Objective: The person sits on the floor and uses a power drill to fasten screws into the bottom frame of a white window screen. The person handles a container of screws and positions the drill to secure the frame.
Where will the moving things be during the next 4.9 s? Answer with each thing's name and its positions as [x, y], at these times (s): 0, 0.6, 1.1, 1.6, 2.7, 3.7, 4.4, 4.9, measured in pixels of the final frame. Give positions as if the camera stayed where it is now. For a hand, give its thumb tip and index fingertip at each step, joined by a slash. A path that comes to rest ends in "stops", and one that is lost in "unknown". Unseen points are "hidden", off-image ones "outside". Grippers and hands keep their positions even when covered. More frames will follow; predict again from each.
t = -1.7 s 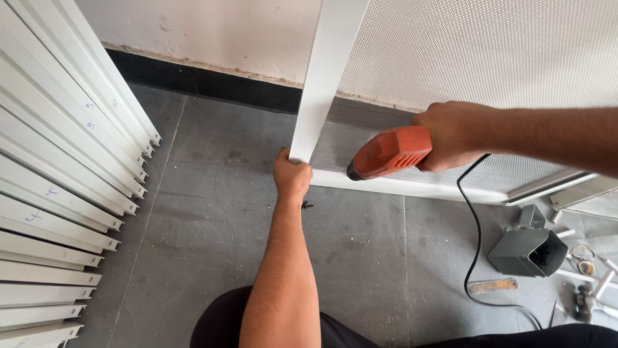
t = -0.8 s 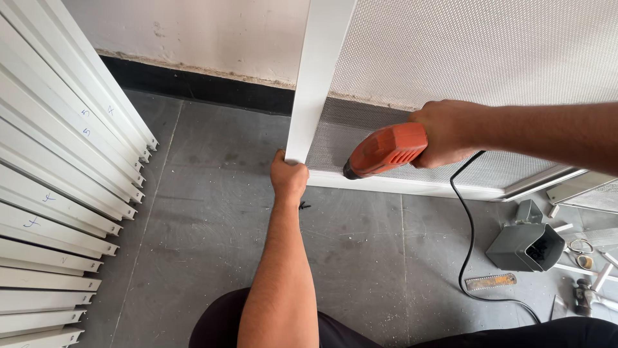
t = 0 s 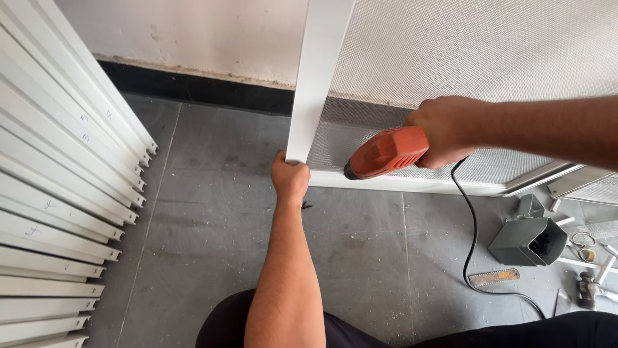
orange corded power drill: [391, 152] [410, 164] [503, 211] [530, 232] [513, 236] [522, 181] [524, 181] [543, 205]
small black screw: [307, 206] [307, 206] [316, 203] hidden [422, 200] [420, 180] [421, 182] [415, 204]
left hand: [299, 172]/[299, 160] [302, 171]/[296, 156] [308, 201]/[297, 195] [337, 194]/[333, 189] [400, 192]/[404, 198] [413, 182]/[423, 179] [415, 184]/[423, 183] [401, 202]/[398, 205]
right hand: [423, 160]/[432, 156] [439, 186]/[438, 175] [498, 238]/[488, 230] [525, 258]/[503, 252] [506, 267]/[492, 254] [522, 212]/[526, 203] [524, 213]/[525, 199] [535, 232]/[532, 217]

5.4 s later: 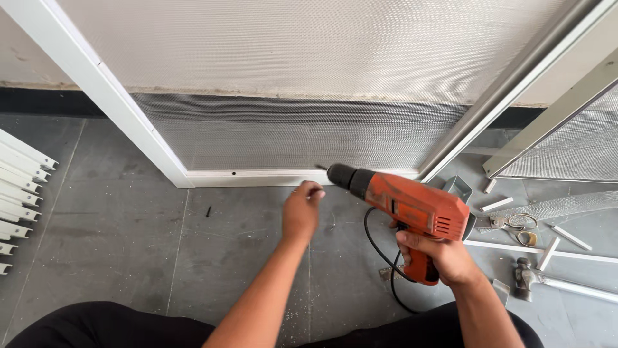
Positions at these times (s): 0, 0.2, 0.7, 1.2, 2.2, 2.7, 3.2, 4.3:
orange corded power drill: [415, 205] [410, 211] [406, 221] [401, 185] [341, 128] [329, 133] [332, 136] [326, 139]
small black screw: [314, 191] [298, 185] [301, 198] [320, 172] [293, 167] [291, 170] hidden hidden
left hand: [323, 192]/[320, 187] [300, 187]/[302, 182] [295, 195]/[302, 196] [314, 175]/[323, 173] [294, 173]/[303, 185] [295, 173]/[303, 186] [292, 172]/[299, 186] [291, 168]/[295, 178]
right hand: [399, 236]/[396, 225] [397, 241]/[393, 230] [397, 254]/[391, 236] [398, 217]/[405, 182] [355, 163]/[363, 157] [349, 159]/[352, 147] [355, 155]/[359, 141] [354, 152]/[356, 134]

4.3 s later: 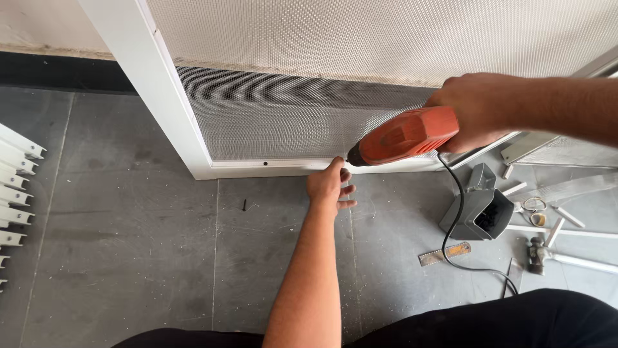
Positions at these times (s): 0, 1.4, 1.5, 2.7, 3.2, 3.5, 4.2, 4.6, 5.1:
left hand: [343, 162]/[346, 173] [342, 163]/[343, 172] [342, 163]/[344, 173] [341, 162]/[342, 169] [342, 164]/[343, 172] [355, 131]/[351, 141] [413, 99]/[397, 122] [413, 101]/[403, 123] [419, 102]/[405, 125]
right hand: [444, 151]/[440, 131] [448, 148]/[437, 133] [447, 148]/[439, 134] [457, 149]/[431, 131] [452, 148]/[429, 137] [449, 152]/[435, 137] [444, 148]/[447, 144] [444, 149]/[452, 150] [443, 150]/[447, 151]

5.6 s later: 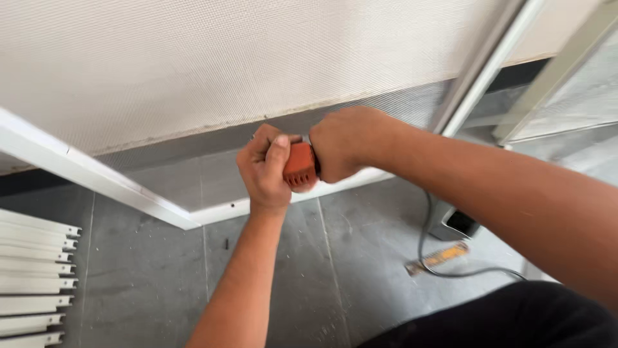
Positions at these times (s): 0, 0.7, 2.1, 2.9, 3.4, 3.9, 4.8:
orange corded power drill: [300, 165] [310, 156] [312, 155] [309, 157] [310, 155] [306, 160] [305, 159]
left hand: [282, 134]/[290, 147] [295, 121]/[301, 139] [298, 116]/[301, 139] [297, 117]/[296, 142] [295, 117]/[297, 141] [289, 123]/[290, 148] [285, 127]/[285, 152]
right hand: [333, 168]/[339, 161] [337, 177]/[349, 156] [338, 177]/[348, 153] [346, 176]/[351, 167] [342, 183]/[341, 160] [347, 169]/[355, 170] [350, 166]/[357, 164]

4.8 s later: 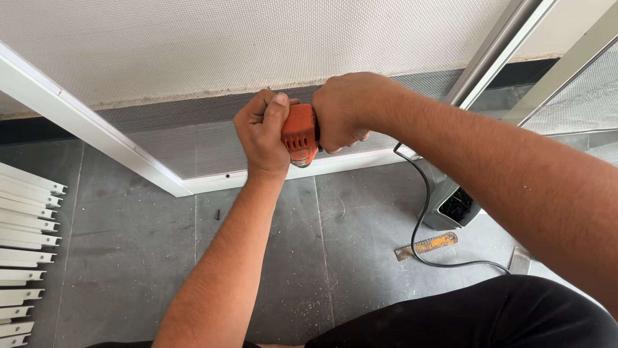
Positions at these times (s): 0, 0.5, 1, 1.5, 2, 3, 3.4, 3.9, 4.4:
orange corded power drill: [300, 132] [299, 134] [299, 134] [300, 137] [436, 166] [459, 180] [445, 178] stops
small black screw: [218, 215] [218, 215] [218, 215] [218, 215] [246, 201] [324, 163] [318, 156] stops
left hand: [281, 96]/[279, 123] [280, 97]/[276, 126] [279, 98]/[277, 125] [278, 109]/[282, 131] [228, 194]/[223, 190] [310, 156]/[320, 150] [299, 149]/[308, 139] [302, 149]/[310, 142] [302, 152]/[313, 147]
right hand: [346, 143]/[354, 142] [345, 144]/[353, 142] [346, 144]/[352, 143] [339, 157]/[343, 153] [439, 205]/[426, 166] [459, 215]/[427, 200] [442, 213]/[419, 199] stops

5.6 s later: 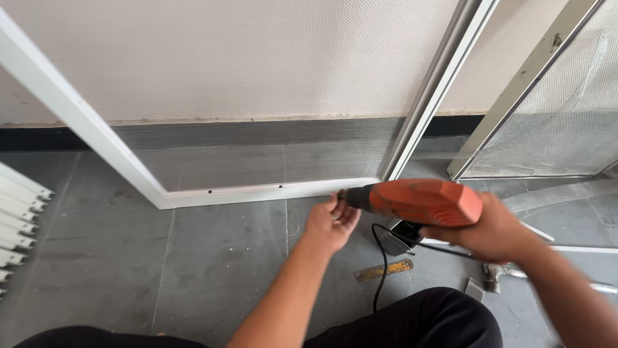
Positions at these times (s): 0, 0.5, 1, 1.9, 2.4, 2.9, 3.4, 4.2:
orange corded power drill: [423, 203] [419, 160] [417, 155] [389, 134] stops
small black screw: [338, 195] [355, 180] [356, 180] hidden hidden hidden hidden hidden
left hand: [335, 198]/[341, 197] [352, 181]/[360, 178] [356, 182]/[362, 180] [396, 106]/[387, 118] [387, 111]/[386, 121] [384, 110]/[385, 119] stops
right hand: [419, 236]/[429, 207] [417, 192]/[430, 178] [414, 189]/[415, 157] [400, 167]/[402, 162] [404, 166]/[410, 163] [403, 165]/[403, 159] [405, 163]/[400, 159] [406, 164]/[398, 161]

